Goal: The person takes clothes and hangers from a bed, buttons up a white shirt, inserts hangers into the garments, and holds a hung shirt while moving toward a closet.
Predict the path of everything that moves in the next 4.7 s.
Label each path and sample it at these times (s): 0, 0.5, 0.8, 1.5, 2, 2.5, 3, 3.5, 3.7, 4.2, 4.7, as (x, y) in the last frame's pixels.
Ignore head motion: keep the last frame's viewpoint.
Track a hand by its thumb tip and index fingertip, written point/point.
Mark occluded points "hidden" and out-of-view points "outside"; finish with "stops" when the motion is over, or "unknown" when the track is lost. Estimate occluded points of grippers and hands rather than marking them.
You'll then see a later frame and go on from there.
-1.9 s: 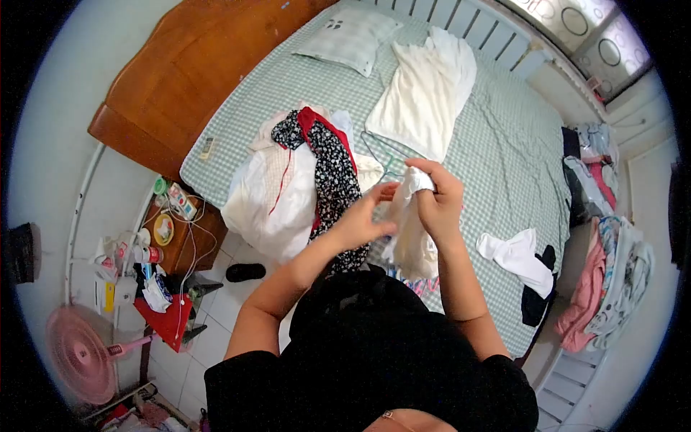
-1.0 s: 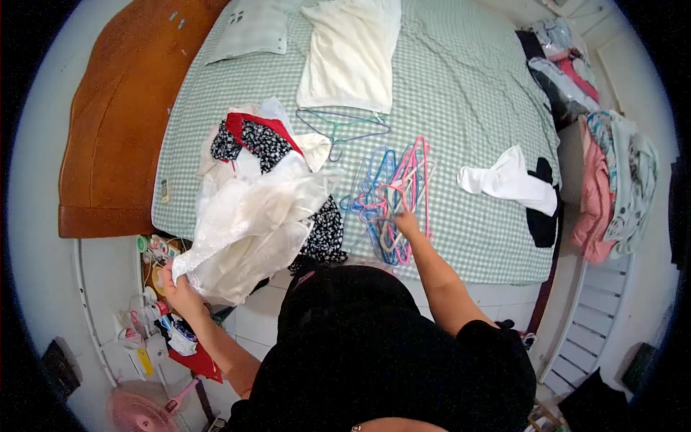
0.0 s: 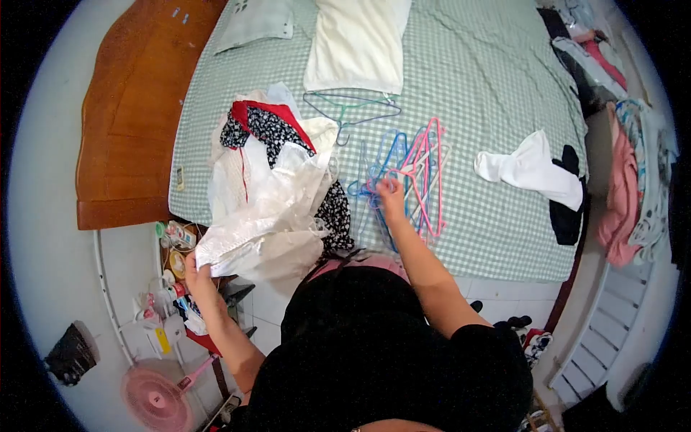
sheer white button-up shirt: (270, 221) (259, 226) (235, 226) (161, 220) (162, 218) (133, 238) (160, 222) (147, 221) (144, 234) (175, 257) (237, 174)
blue plastic hanger: (378, 197) (370, 162) (387, 178) (320, 185) (312, 152) (219, 90) (172, 150) (153, 153) (191, 186) (204, 235) (233, 140)
left hand: (206, 260)/(202, 247) (206, 260)/(204, 250) (188, 225)/(185, 213) (194, 243)/(179, 222) (191, 235)/(161, 216) (104, 209)/(98, 199) (85, 247)/(77, 238) (90, 245)/(81, 240) (116, 268)/(101, 266) (148, 265)/(140, 261) (209, 168)/(204, 166)
right hand: (379, 185)/(388, 179) (372, 172)/(372, 174) (363, 203)/(354, 199) (243, 224)/(237, 213) (241, 194)/(236, 183) (238, 190)/(235, 178) (256, 99)/(263, 96) (161, 166)/(145, 130) (225, 175)/(202, 139) (214, 205)/(219, 189) (272, 136)/(269, 132)

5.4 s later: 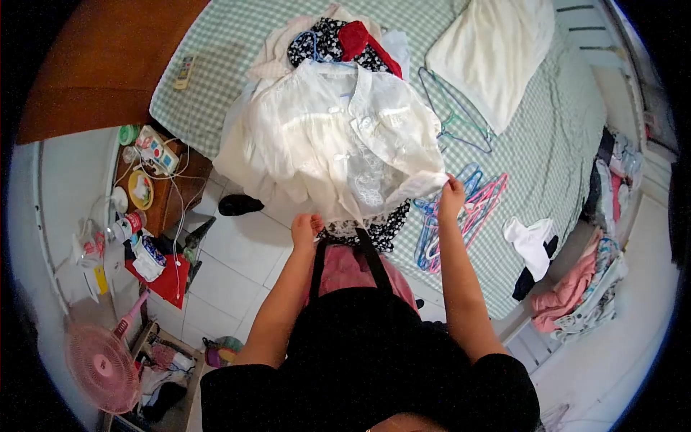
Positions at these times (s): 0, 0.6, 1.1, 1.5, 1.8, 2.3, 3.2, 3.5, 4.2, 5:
sheer white button-up shirt: (340, 140) (341, 142) (347, 142) (350, 152) (350, 148) (348, 146) (347, 148) (349, 146) (361, 150) (359, 144)
left hand: (310, 211)/(313, 214) (344, 209)/(332, 203) (347, 210)/(338, 204) (371, 232)/(371, 223) (366, 217)/(364, 212) (358, 207)/(360, 199) (373, 212)/(376, 209) (373, 211)/(375, 205) (398, 211)/(398, 206) (396, 194)/(394, 190)
right hand: (444, 181)/(444, 175) (411, 174)/(412, 161) (415, 167)/(413, 156) (377, 224)/(373, 215) (385, 208)/(384, 205) (394, 190)/(394, 187) (381, 200)/(385, 198) (380, 196)/(383, 196) (401, 207)/(403, 204) (406, 191)/(407, 188)

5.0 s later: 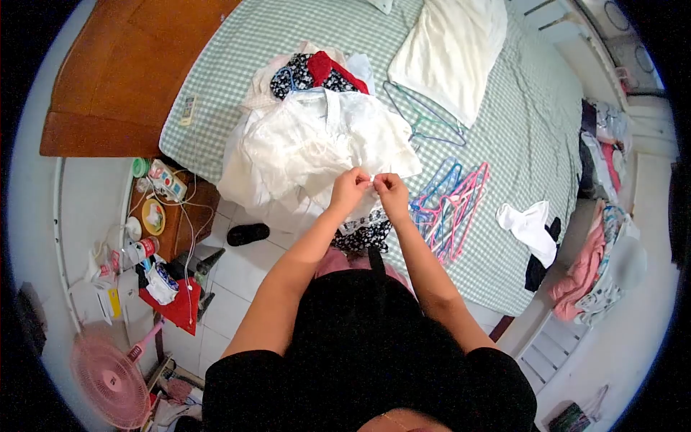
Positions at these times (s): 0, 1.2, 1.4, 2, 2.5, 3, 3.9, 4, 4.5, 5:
left hand: (367, 183)/(364, 179) (366, 179)/(364, 176) (366, 180)/(364, 176) (366, 180)/(365, 176) (366, 182)/(365, 179) (367, 183)/(367, 179) (365, 177)/(361, 175) (365, 173)/(362, 170) (367, 179)/(367, 173) (352, 198)/(351, 196)

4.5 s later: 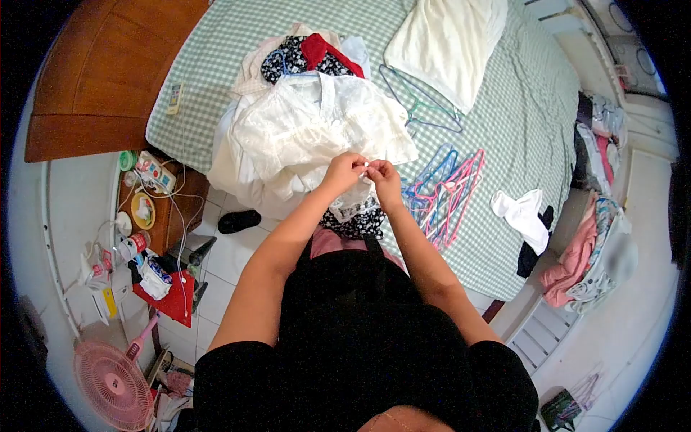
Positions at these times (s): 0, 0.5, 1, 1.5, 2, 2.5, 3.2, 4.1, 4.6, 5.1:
sheer white button-up shirt: (326, 127) (325, 129) (321, 125) (321, 124) (324, 121) (323, 117) stops
left hand: (365, 168)/(365, 162) (349, 187)/(348, 185) (336, 154)/(335, 153) (320, 166)/(319, 159) (332, 156)/(334, 150) (346, 145)/(345, 139) stops
right hand: (369, 167)/(371, 163) (382, 163)/(384, 160) (359, 161)/(359, 158) (354, 157)/(356, 153) (350, 154)/(354, 150) (353, 142)/(358, 140) stops

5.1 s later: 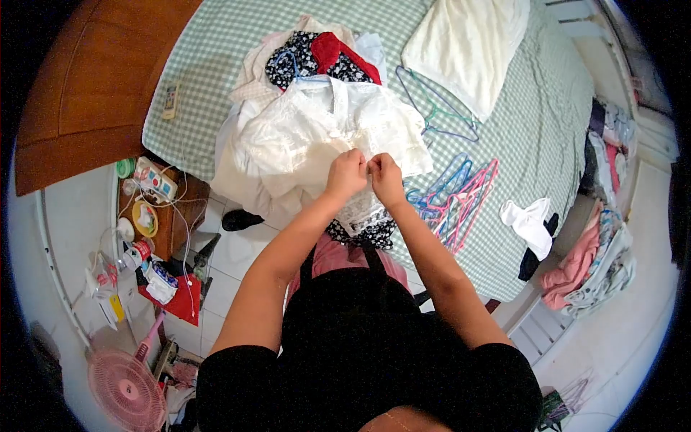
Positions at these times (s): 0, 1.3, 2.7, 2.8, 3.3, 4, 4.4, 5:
left hand: (363, 163)/(360, 162) (322, 152)/(322, 143) (345, 146)/(344, 137) (346, 146)/(346, 137) (345, 147)/(348, 138) (351, 144)/(349, 138) (351, 145)/(349, 143) (352, 146)/(349, 144)
right hand: (372, 163)/(375, 163) (349, 140)/(347, 139) (354, 141)/(356, 137) (357, 141)/(359, 138) (356, 147)/(359, 143) stops

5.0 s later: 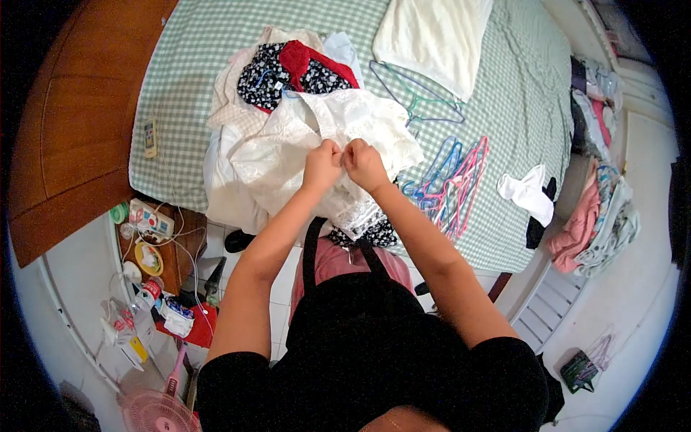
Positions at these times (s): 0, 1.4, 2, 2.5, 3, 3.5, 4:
sheer white button-up shirt: (326, 146) (323, 144) (332, 157) (386, 190) (594, 258) (643, 289) hidden
blue plastic hanger: (290, 95) (290, 95) (303, 103) (426, 134) (628, 138) hidden hidden
left hand: (339, 154)/(335, 153) (326, 152)/(319, 143) (294, 134)/(280, 127) (397, 172)/(387, 161) (489, 159)/(465, 86) unknown
right hand: (346, 154)/(350, 152) (335, 155)/(338, 152) (368, 166)/(371, 162) (435, 168)/(444, 145) unknown

